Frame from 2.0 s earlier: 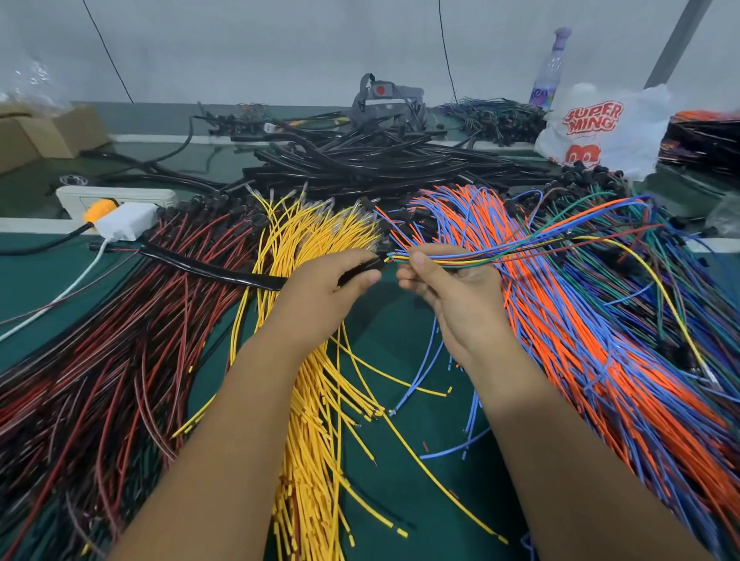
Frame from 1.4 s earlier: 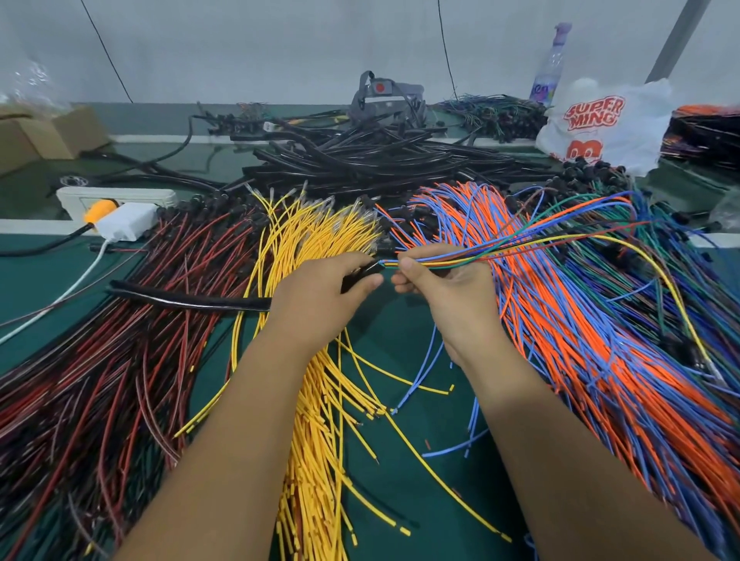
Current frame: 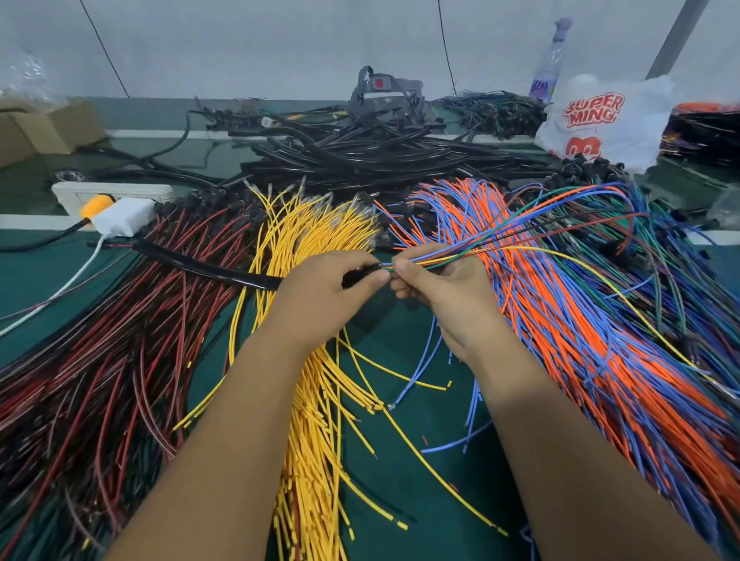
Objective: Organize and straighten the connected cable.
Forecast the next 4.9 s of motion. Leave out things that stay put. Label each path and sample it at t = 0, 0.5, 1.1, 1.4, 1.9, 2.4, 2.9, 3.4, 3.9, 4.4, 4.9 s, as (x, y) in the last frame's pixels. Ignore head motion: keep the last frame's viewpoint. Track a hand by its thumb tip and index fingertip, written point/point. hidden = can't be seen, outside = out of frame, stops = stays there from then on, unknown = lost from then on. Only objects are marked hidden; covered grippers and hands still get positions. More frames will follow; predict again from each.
black cable sleeve: (252, 279) (240, 263) (244, 273) (253, 272) (253, 281) (249, 279) (254, 276) (248, 290) (234, 293) (243, 297) (237, 264)
multicolored wire bundle with connectors: (538, 220) (536, 220) (535, 221) (537, 220) (526, 219) (527, 214) (516, 232) (512, 245) (514, 234) (511, 266) (516, 255)
left hand: (388, 268)/(384, 274) (387, 271)/(390, 262) (386, 273)/(390, 263) (389, 280)/(392, 272) (388, 274)/(389, 275) (378, 267)/(379, 268) (381, 267)/(383, 264) (387, 265)/(384, 272) (393, 273)/(358, 277) (392, 263)/(374, 266) (368, 262)/(356, 268)
right hand: (396, 264)/(394, 264) (400, 261)/(397, 264) (398, 266)/(399, 262) (395, 266)/(403, 260) (419, 241)/(392, 263) (436, 231)/(439, 232) (465, 213)/(446, 221) (410, 235)/(404, 242) (433, 217)/(428, 221) (423, 234)/(429, 236) (432, 233)/(439, 238)

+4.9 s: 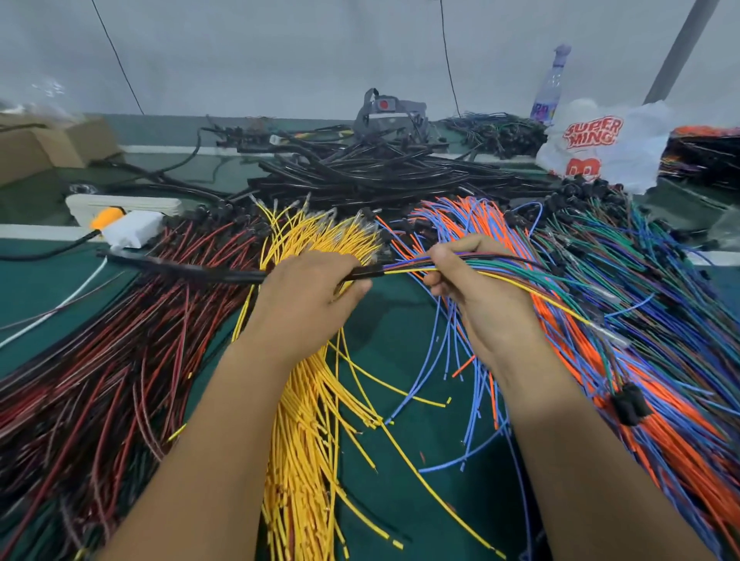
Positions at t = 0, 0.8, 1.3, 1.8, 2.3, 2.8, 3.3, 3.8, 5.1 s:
black cable sleeve: (240, 276) (252, 296) (260, 283) (250, 270) (260, 302) (245, 291) (248, 309) (238, 318) (225, 316)
multicolored wire bundle with connectors: (515, 272) (502, 291) (490, 291) (486, 287) (479, 285) (467, 274) (443, 253) (442, 272) (448, 272)
left hand: (369, 277)/(358, 282) (378, 289)/(365, 289) (386, 284)/(373, 283) (382, 287)/(367, 279) (393, 281)/(378, 285) (383, 291)/(361, 290) (382, 269)/(370, 271) (391, 296)/(376, 296) (391, 272)/(374, 292)
right hand: (432, 250)/(439, 254) (415, 244)/(396, 270) (428, 236)/(385, 263) (402, 254)/(403, 285) (397, 245)/(406, 265) (404, 255)/(408, 265) (419, 245)/(407, 242) (437, 238)/(417, 251) (460, 233)/(438, 234)

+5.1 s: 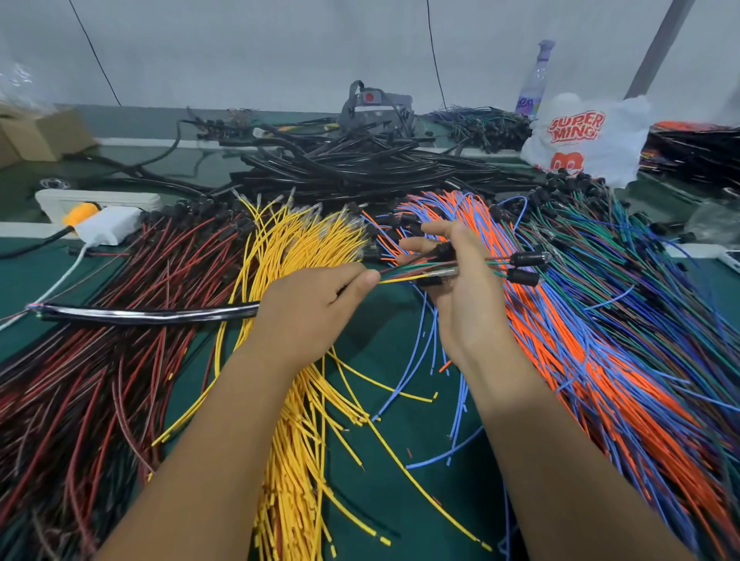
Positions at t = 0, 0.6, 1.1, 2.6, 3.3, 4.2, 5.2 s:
multicolored wire bundle with connectors: (434, 267) (425, 273) (413, 273) (405, 267) (390, 244) (392, 265) (395, 260)
left hand: (377, 267)/(360, 288) (381, 284)/(361, 289) (395, 303)/(369, 273) (368, 266)/(337, 312) (370, 259)/(384, 269) (379, 289)/(381, 262) (375, 277)/(373, 265)
right hand: (445, 227)/(423, 229) (428, 231)/(414, 239) (393, 253)/(382, 253) (424, 239)/(428, 224) (389, 241)/(395, 267) (407, 232)/(386, 238) (405, 263)/(392, 238)

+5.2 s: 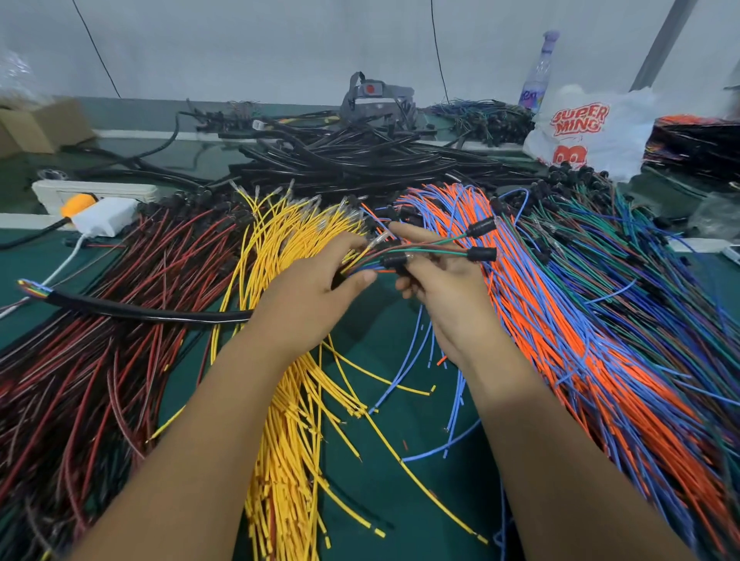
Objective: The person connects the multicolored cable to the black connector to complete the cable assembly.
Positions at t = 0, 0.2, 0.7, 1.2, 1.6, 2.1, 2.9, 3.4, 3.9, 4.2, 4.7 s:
black cable sleeve: (202, 317) (201, 320) (200, 317) (198, 322) (197, 318) (197, 306) (181, 318) (185, 320) (187, 318) (200, 327) (193, 340)
multicolored wire bundle with connectors: (393, 252) (386, 243) (387, 244) (383, 253) (386, 252) (395, 243) (386, 248) (377, 254) (387, 257) (380, 254) (383, 251)
left hand: (372, 268)/(370, 257) (359, 254)/(353, 281) (367, 260)/(371, 235) (360, 255)/(380, 228) (358, 256)/(362, 248) (356, 248)/(363, 254) (356, 261)/(358, 248) (357, 266)/(361, 253) (365, 272)/(368, 253) (365, 265)/(367, 276) (353, 253)/(360, 282)
right hand: (403, 255)/(390, 229) (402, 250)/(401, 242) (396, 243)/(395, 225) (389, 248)/(395, 246) (396, 247)/(397, 244) (430, 226)/(426, 225) (403, 243)/(422, 237) (382, 255)/(401, 245) (416, 239)/(407, 230) (399, 240)/(391, 225) (407, 234)/(399, 242)

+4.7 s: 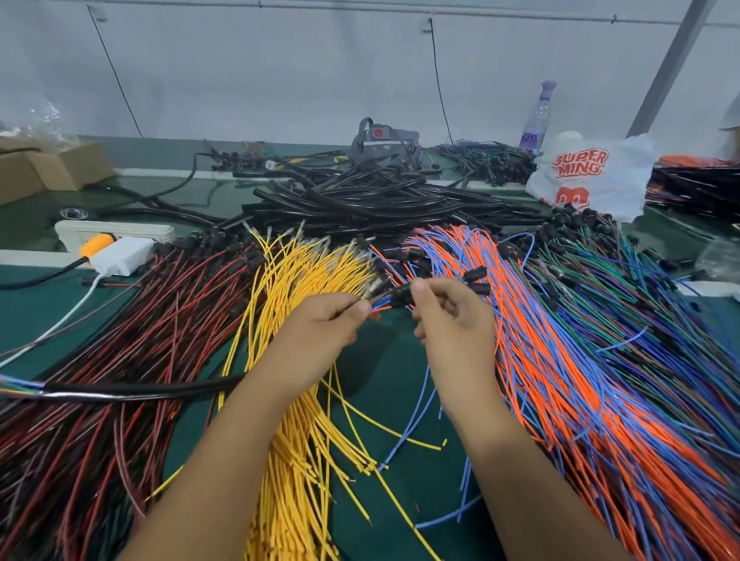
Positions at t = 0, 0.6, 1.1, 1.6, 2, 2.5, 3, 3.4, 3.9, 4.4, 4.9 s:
black cable sleeve: (202, 389) (197, 381) (198, 396) (199, 392) (194, 399) (198, 396) (203, 393) (190, 376) (195, 366) (221, 356) (70, 380)
multicolored wire bundle with connectors: (393, 297) (383, 299) (380, 270) (383, 279) (378, 276) (382, 287) (389, 294) (389, 288) (379, 303) (396, 290) (264, 287)
left hand: (363, 299)/(370, 329) (375, 308)/(356, 336) (360, 280)/(372, 304) (366, 291)/(371, 318) (353, 289)/(344, 325) (359, 302)/(357, 334) (367, 309)/(372, 342) (373, 313)/(374, 278) (364, 312)/(368, 295) (355, 303)/(357, 290) (159, 166)/(168, 204)
right hand: (416, 281)/(409, 290) (409, 292)/(399, 304) (422, 281)/(411, 293) (403, 288)/(399, 278) (397, 296)/(399, 281) (393, 298)/(392, 298) (406, 297)/(406, 301) (427, 290)/(422, 297) (393, 300)/(390, 303) (409, 294)/(420, 278) (270, 232)/(312, 175)

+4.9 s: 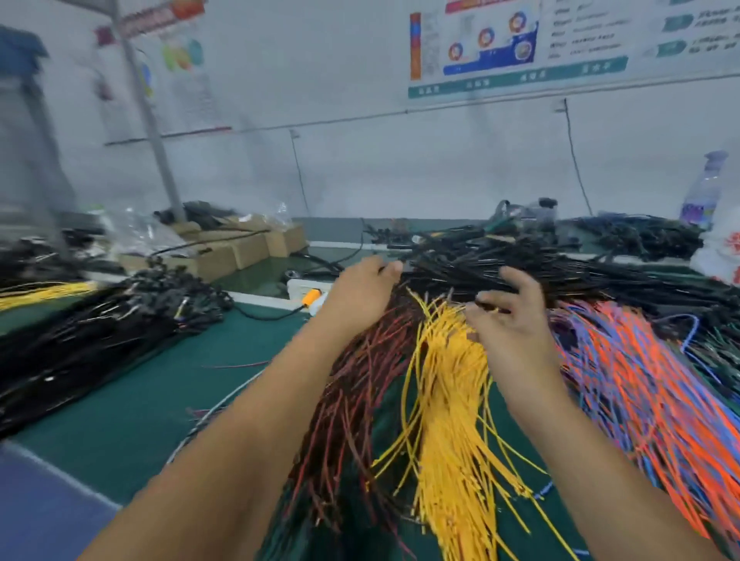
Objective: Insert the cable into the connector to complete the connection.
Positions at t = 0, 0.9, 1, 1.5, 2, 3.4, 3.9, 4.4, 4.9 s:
black cable sleeve: (333, 379) (167, 370) (167, 370) (167, 370) (167, 370) (167, 370) (167, 370) hidden hidden
multicolored wire bundle with connectors: (422, 338) (254, 313) (254, 313) (254, 313) (254, 313) (254, 313) (254, 313) (254, 313) hidden
red and black wire with connector: hidden hidden hidden (337, 280) (386, 380) (562, 470) (554, 472) (495, 406) (478, 420)
yellow wire with clear terminal: hidden hidden hidden hidden hidden hidden (492, 397) (474, 387) (422, 394)
left hand: (395, 258)/(389, 278) (312, 339)/(311, 317) (329, 345)/(324, 331) (325, 288)/(335, 292) (471, 354)/(484, 336) (469, 351)/(474, 356) (483, 342)/(503, 340) (446, 317)/(465, 314) (387, 318)/(407, 326)
right hand: (462, 301)/(494, 267) (428, 353)/(420, 350) (438, 358)/(429, 355) (450, 355)/(434, 356) (487, 325)/(466, 333) (547, 364)/(529, 375) (503, 379)/(492, 397) (471, 395)/(499, 419) (518, 448)/(519, 455)

